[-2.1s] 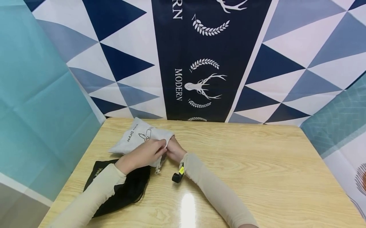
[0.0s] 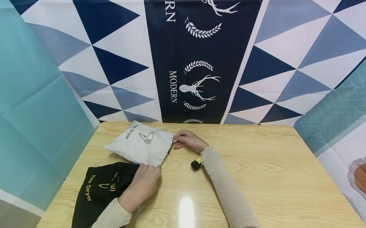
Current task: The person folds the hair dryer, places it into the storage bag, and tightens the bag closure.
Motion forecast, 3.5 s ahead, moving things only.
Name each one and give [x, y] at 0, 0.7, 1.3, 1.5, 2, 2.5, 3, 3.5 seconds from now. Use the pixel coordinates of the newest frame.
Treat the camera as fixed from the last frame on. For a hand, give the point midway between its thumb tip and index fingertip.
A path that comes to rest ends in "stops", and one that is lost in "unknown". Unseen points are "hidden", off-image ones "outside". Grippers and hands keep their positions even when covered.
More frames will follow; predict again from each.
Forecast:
left hand: [161, 178] [150, 170] [150, 176] [151, 180] [150, 186] [152, 197] [155, 200] [159, 208]
right hand: [181, 140] [187, 127] [183, 118] [183, 115] [183, 114] [179, 115] [173, 124] [175, 123]

